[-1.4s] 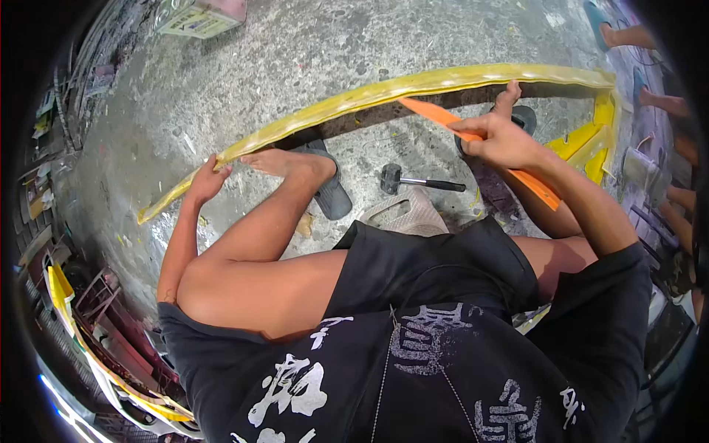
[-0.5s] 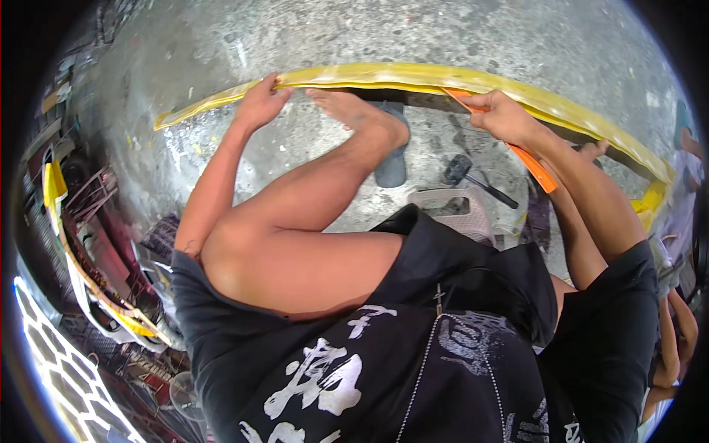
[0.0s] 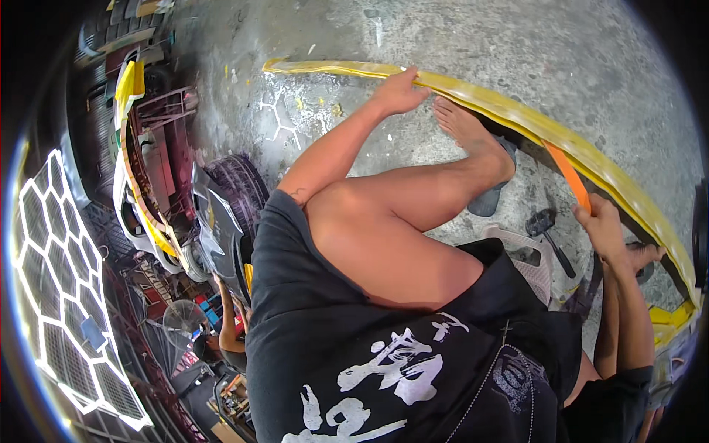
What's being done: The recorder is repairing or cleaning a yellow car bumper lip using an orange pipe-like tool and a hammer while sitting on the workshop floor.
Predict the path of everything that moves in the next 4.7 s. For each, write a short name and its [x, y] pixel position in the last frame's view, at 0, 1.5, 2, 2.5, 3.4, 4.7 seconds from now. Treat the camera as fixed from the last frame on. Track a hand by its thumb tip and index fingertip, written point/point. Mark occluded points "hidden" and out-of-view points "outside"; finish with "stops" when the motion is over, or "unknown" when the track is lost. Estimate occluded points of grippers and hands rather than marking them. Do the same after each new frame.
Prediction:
long yellow bumper lip: [534, 125] [631, 206] [631, 206] [642, 215] [647, 234] [646, 240]
orange pointed pry tool: [583, 199] [637, 312] [640, 319] [640, 319] hidden hidden
lit cigarette: hidden [391, 15] outside outside stops
left hand: [430, 91]/[419, 73] [401, 32]/[379, 0] unknown
right hand: [575, 208]/[585, 212] [545, 155]/[534, 150] [621, 192]/[612, 188] [625, 173]/[623, 167] [635, 193]/[626, 182] [595, 224]/[587, 227]

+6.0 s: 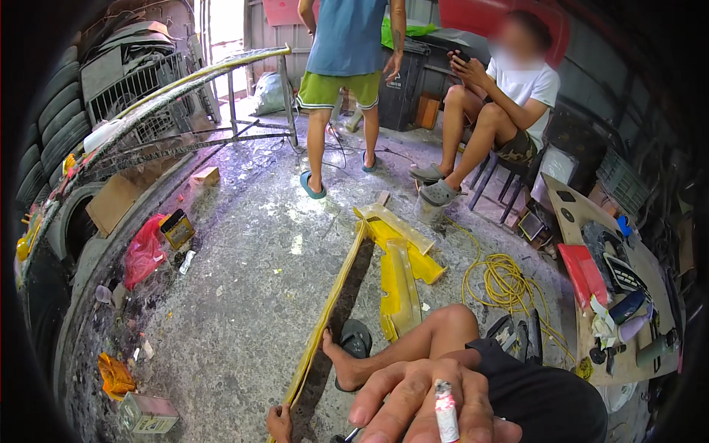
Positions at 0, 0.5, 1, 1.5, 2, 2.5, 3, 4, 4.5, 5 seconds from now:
long yellow bumper lip: [302, 374] [307, 363] [305, 365] [307, 362] [307, 361] [307, 360] [307, 361] [307, 359] [309, 366] [275, 428]
lit cigarette: [446, 412] [327, 336] hidden hidden hidden hidden hidden hidden hidden [362, 379]
right hand: [525, 434]/outside [323, 353]/[324, 354] [344, 405]/[338, 406] [359, 406]/[355, 410] [360, 405]/[356, 410] [361, 404]/[358, 408] [364, 404]/[358, 408] [364, 403]/[357, 406] [365, 405]/[361, 407] [363, 395]/[354, 397]

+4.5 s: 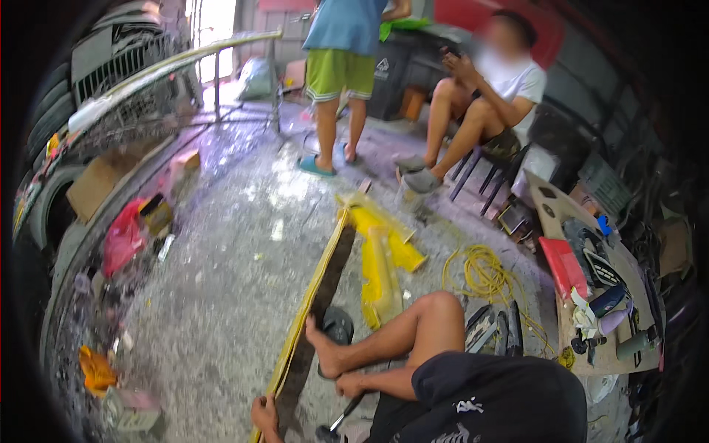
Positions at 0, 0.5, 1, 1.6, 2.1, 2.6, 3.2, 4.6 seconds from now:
long yellow bumper lip: [290, 348] [240, 430] [241, 434] [243, 378] [255, 360] [263, 352] [247, 374] [229, 415]
lit cigarette: hidden [337, 369] [344, 368] [339, 368] [334, 374] [328, 382] hidden [332, 393]
left hand: [271, 395]/[265, 400] [270, 392]/[261, 390] [283, 407]/[267, 397] [238, 394]/[227, 385] [248, 400]/[229, 386] stops
right hand: [347, 389]/[343, 391] [348, 378]/[338, 379] [354, 376]/[344, 377] [350, 377]/[341, 377] [355, 381]/[341, 381] [345, 392]/[337, 391] [350, 397]/[336, 398] [344, 398]/[333, 400]

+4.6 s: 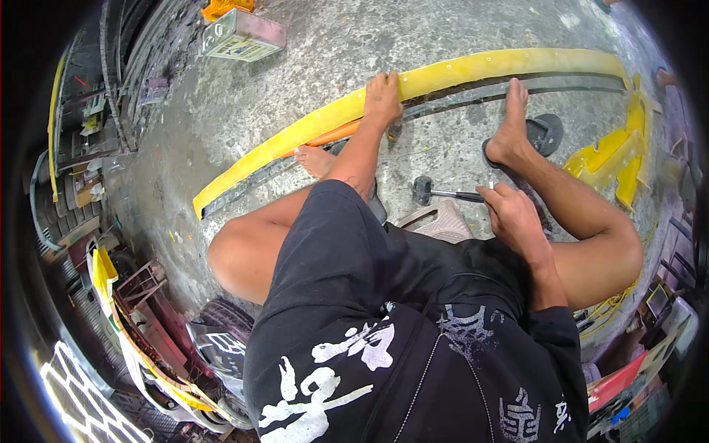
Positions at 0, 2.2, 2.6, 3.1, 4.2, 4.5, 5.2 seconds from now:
long yellow bumper lip: [379, 95] [424, 84] stops
orange pointed pry tool: [339, 133] [359, 150] [374, 151] [407, 128] [419, 153] [395, 151] [405, 155]
lit cigarette: [491, 186] [509, 175] [523, 181] [511, 174] stops
left hand: [396, 100]/[395, 75] [405, 149]/[384, 145] [383, 151]/[366, 156] [416, 153]/[405, 141] [424, 165]/[404, 164] [402, 164]/[382, 163] [411, 168]/[394, 173]
right hand: [494, 204]/[483, 192] [510, 196]/[500, 183] [516, 198]/[508, 183] [513, 195]/[504, 183] stops

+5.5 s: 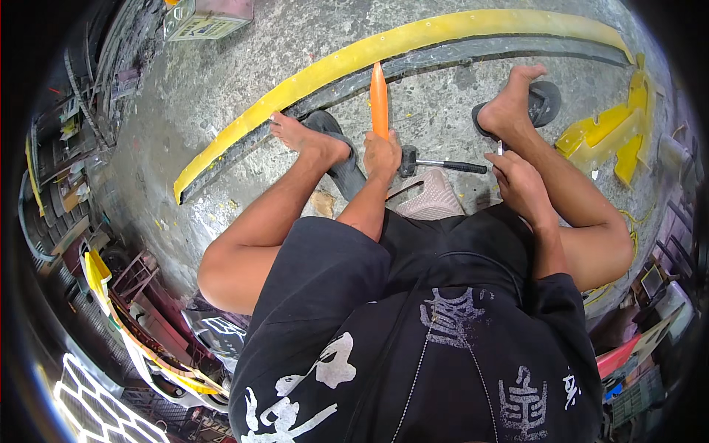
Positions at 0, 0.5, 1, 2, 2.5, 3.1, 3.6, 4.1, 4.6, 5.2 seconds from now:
orange pointed pry tool: [380, 124] [382, 142] [367, 131] [359, 137] stops
lit cigarette: [500, 147] [499, 144] [499, 147] [492, 136] [492, 152] [504, 343] hidden [456, 84] hidden hidden
left hand: [391, 132]/[372, 139] [373, 134]/[389, 145] [361, 129]/[371, 142] [276, 68]/[266, 64] [354, 52]/[349, 38] [439, 27]/[433, 16] [404, 19]/[399, 4] [334, 9]/outside [263, 41]/[257, 30] [245, 60]/[238, 56]
right hand: [499, 170]/[489, 159] [499, 164]/[490, 154] [498, 168]/[490, 156] [492, 162]/[475, 147] [503, 208]/[499, 136] [599, 183]/[545, 105] unknown

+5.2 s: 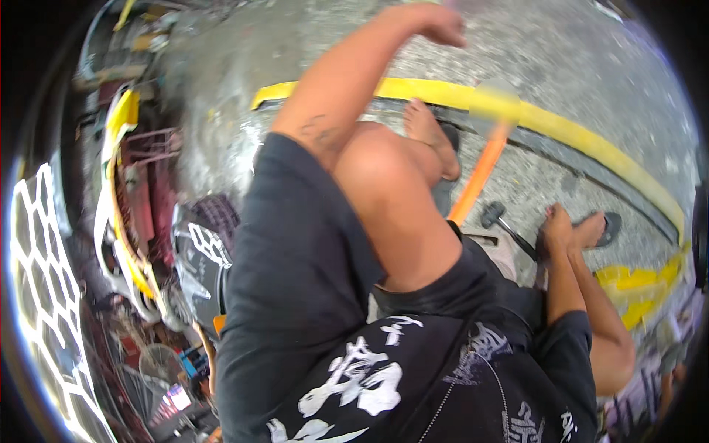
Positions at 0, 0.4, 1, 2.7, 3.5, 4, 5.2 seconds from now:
left hand: [481, 53]/[471, 43] [498, 63]/[488, 49] [507, 65]/[500, 55] [496, 52]/[488, 36] [494, 51]/[515, 60] [476, 49]/[469, 35] [515, 59]/[515, 41]
right hand: [576, 219]/[595, 226] [574, 225]/[591, 223] [583, 228]/[612, 232] [608, 232]/[606, 238] [563, 218]/[567, 226] [583, 218]/[583, 230] [545, 227]/[548, 223]

